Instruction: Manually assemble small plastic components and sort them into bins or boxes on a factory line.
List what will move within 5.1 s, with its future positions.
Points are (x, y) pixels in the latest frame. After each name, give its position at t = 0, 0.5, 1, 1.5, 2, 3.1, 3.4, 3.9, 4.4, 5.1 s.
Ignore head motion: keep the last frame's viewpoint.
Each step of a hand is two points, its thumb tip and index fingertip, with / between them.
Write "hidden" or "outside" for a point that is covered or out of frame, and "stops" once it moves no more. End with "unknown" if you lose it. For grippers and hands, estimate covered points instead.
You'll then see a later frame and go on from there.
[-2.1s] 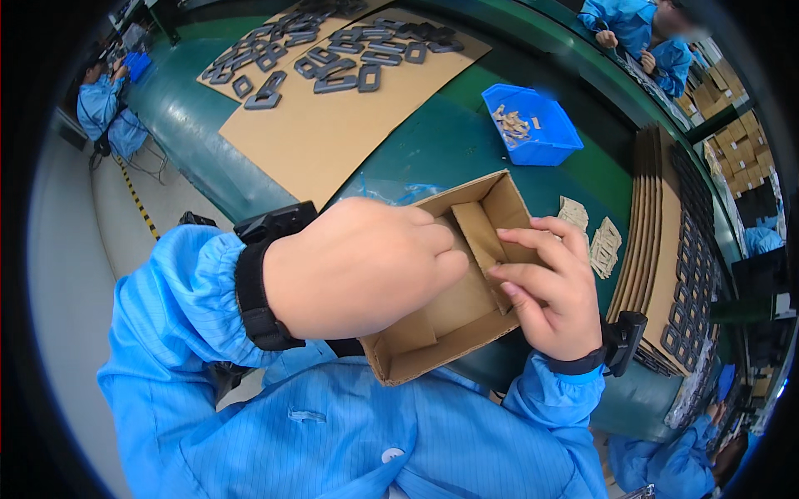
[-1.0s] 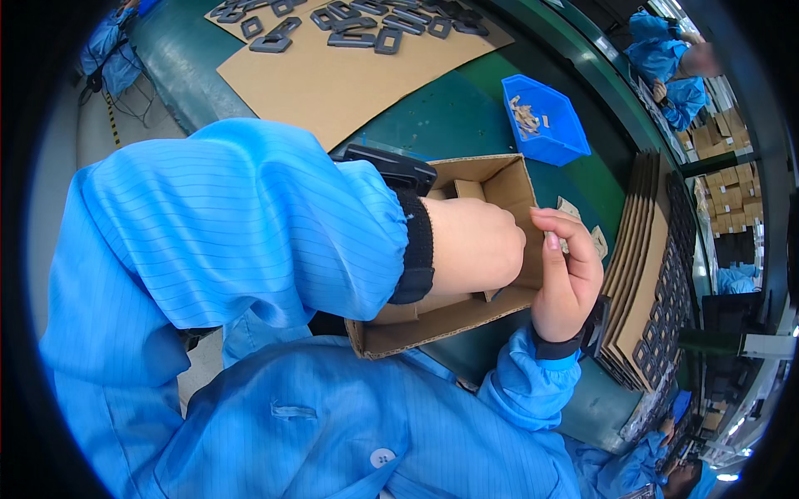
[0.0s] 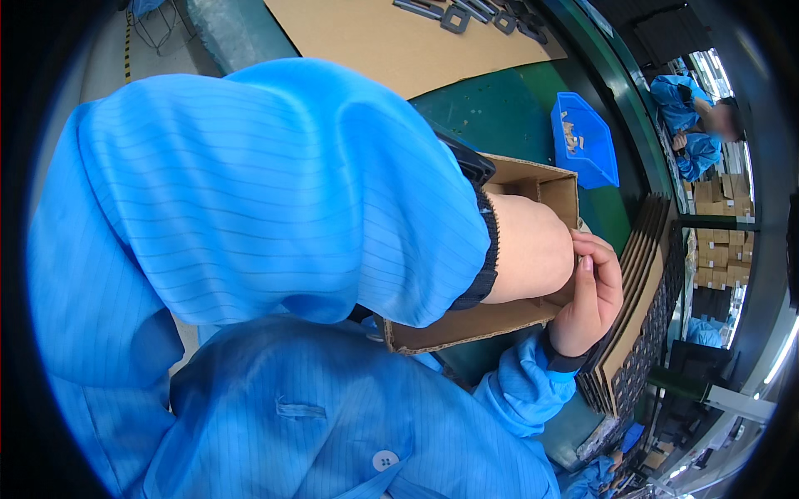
open cardboard box: (499, 268) (490, 272) (500, 243) (489, 241) (635, 227) (535, 157) (566, 146) (592, 163) (608, 181) (623, 241)
left hand: (514, 278)/(504, 271) (499, 248)/(490, 238) (455, 264)/(444, 255) (403, 361)/(379, 310) (626, 224)/(685, 224) (508, 246)/(526, 162) (531, 271)/(526, 212) (539, 309)/(523, 270) (484, 381)/(534, 326) (571, 283)/(595, 275)
right hand: (586, 257)/(576, 244) (585, 258)/(577, 245) (570, 247)/(563, 237) (562, 253)/(557, 240) (634, 279)/(630, 235) (526, 229)/(596, 233) (549, 238)/(583, 225) (571, 247)/(581, 221) (557, 359)/(636, 293) (599, 315)/(649, 287)

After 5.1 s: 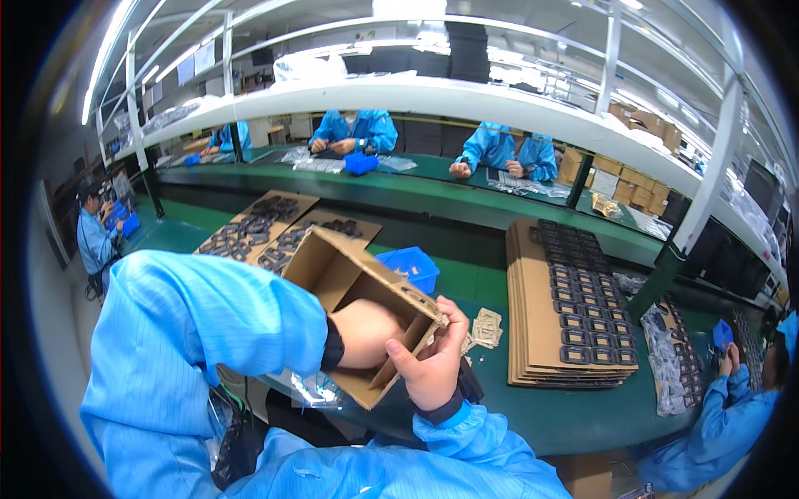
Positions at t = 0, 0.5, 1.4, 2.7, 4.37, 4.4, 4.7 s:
open cardboard box: (365, 312) (410, 322) (414, 363) (389, 373) (413, 182) (425, 180) (485, 165)
left hand: (403, 346)/(421, 330) (408, 326)/(406, 319) (426, 212)/(426, 212) (363, 399)/(389, 403) (336, 162)/(341, 185) (338, 151)/(340, 177) (362, 188)/(367, 206)
right hand: (385, 345)/(438, 304) (450, 333)/(471, 316) (476, 370)/(492, 348) (434, 383)/(453, 346) (444, 387)/(449, 375) stops

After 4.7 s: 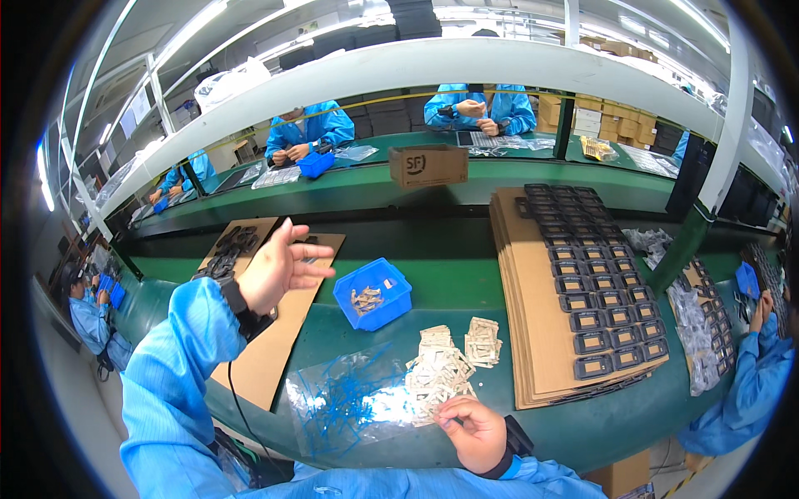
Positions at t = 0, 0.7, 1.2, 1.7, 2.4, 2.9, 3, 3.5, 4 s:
clear plastic sheet with blue strips: (350, 402) (350, 402) (350, 402) (319, 411) (321, 385) (321, 385) (321, 385) (321, 385) (341, 378)
left hand: (287, 219)/(308, 230) (355, 481)/(379, 474) outside/(342, 497) (309, 421)/(311, 405) (326, 304)/(327, 302) (366, 272)/(364, 260) (363, 272)/(363, 265) (330, 361)/(339, 353) (367, 377)/(383, 358)
right hand: (441, 423)/(441, 418) (387, 466)/(372, 463) (370, 495)/(362, 492) (377, 453)/(374, 448) (375, 448)/(365, 428) (372, 458)/(362, 453) (371, 458)/(363, 454) (372, 456)/(368, 457) (370, 458)/(366, 460)

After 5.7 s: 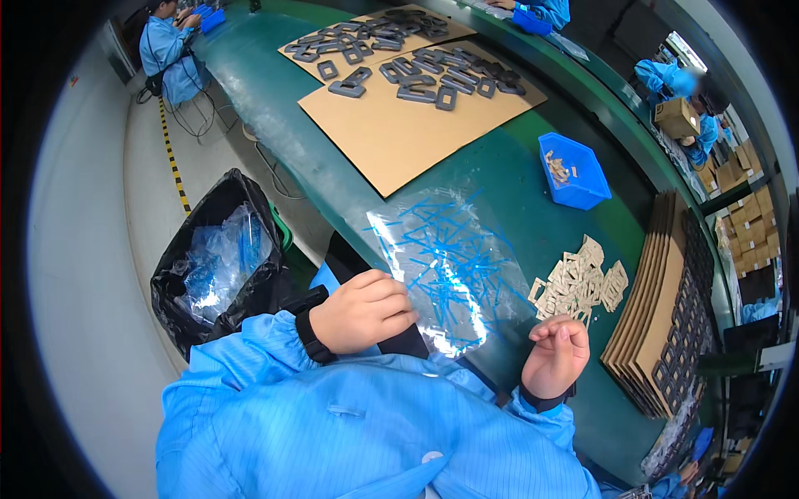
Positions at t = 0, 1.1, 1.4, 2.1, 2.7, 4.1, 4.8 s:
clear plastic sheet with blue strips: (447, 268) (485, 56) (372, 13) (173, 261) (197, 263) (250, 282) (234, 274)
left hand: (398, 323)/(414, 313) outside outside (136, 244)/(132, 245) (175, 254)/(175, 255) (288, 294)/(291, 276) (197, 291)/(199, 294)
right hand: (564, 327)/(554, 332) (574, 320)/(569, 322) (567, 314)/(563, 318) (570, 307)/(561, 311) (550, 297)/(541, 302) (535, 309)/(535, 312) (539, 305)/(541, 301)

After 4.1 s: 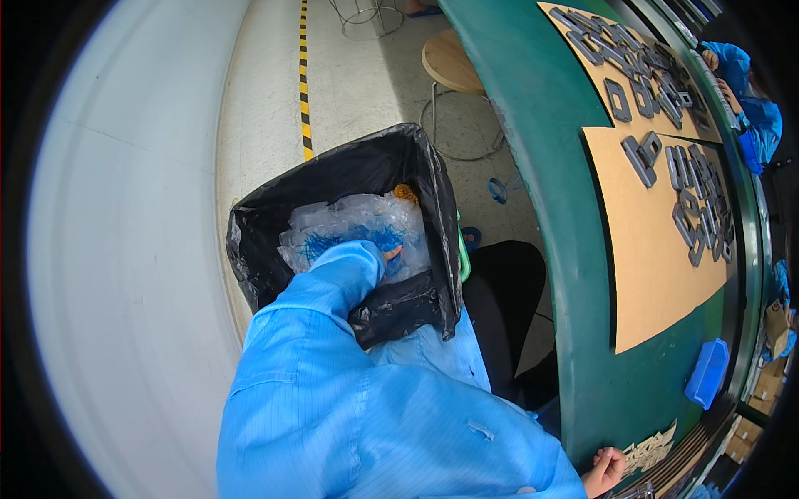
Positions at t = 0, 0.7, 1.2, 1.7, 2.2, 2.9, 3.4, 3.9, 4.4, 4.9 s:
clear plastic sheet with blue strips: (356, 237) (354, 249) (360, 248) (373, 246) (369, 247) (378, 265) stops
left hand: (392, 268)/(403, 249) (296, 249)/(297, 251) (361, 263)/(337, 239) (388, 257)/(349, 234) (390, 261)/(357, 241) (340, 224)/(340, 215) (409, 375)/(389, 383) unknown
right hand: (608, 451)/(606, 451) (610, 444)/(613, 441) (614, 441)/(616, 439) (618, 445)/(617, 448) (615, 462)/(611, 469) (607, 454)/(602, 456) (602, 452)/(599, 452) (585, 453)/(585, 449) (589, 450)/(587, 445) (597, 457)/(592, 456)

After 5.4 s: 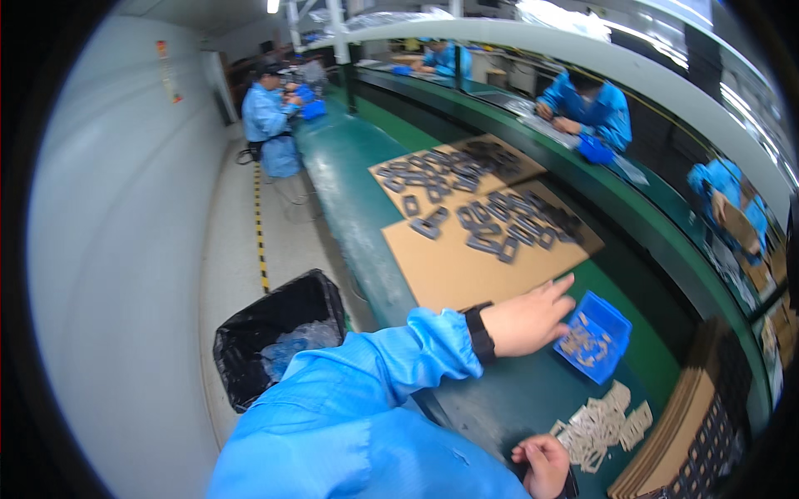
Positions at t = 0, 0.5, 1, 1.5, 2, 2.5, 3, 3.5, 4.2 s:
dark plastic frame housing: (487, 232) (474, 244) (462, 260) (502, 333) (547, 423) stops
beige adhesive frame sticker: hidden hidden hidden hidden hidden hidden hidden (585, 425) (566, 423)
left hand: (556, 326)/(567, 304) (472, 252)/(468, 244) (445, 255)/(461, 250) (479, 369)/(500, 361) (525, 424)/(545, 421) (543, 417)/(551, 405) (558, 420)/(565, 410) (568, 434)/(573, 423) (565, 409)/(577, 400)
right hand: (528, 444)/(524, 448) (527, 443)/(522, 446) (513, 446)/(510, 444) (591, 456)/(607, 446) (599, 432)/(623, 413) (610, 435)/(623, 422) (618, 428)/(635, 416) (589, 429)/(593, 426) (572, 433)/(567, 428)

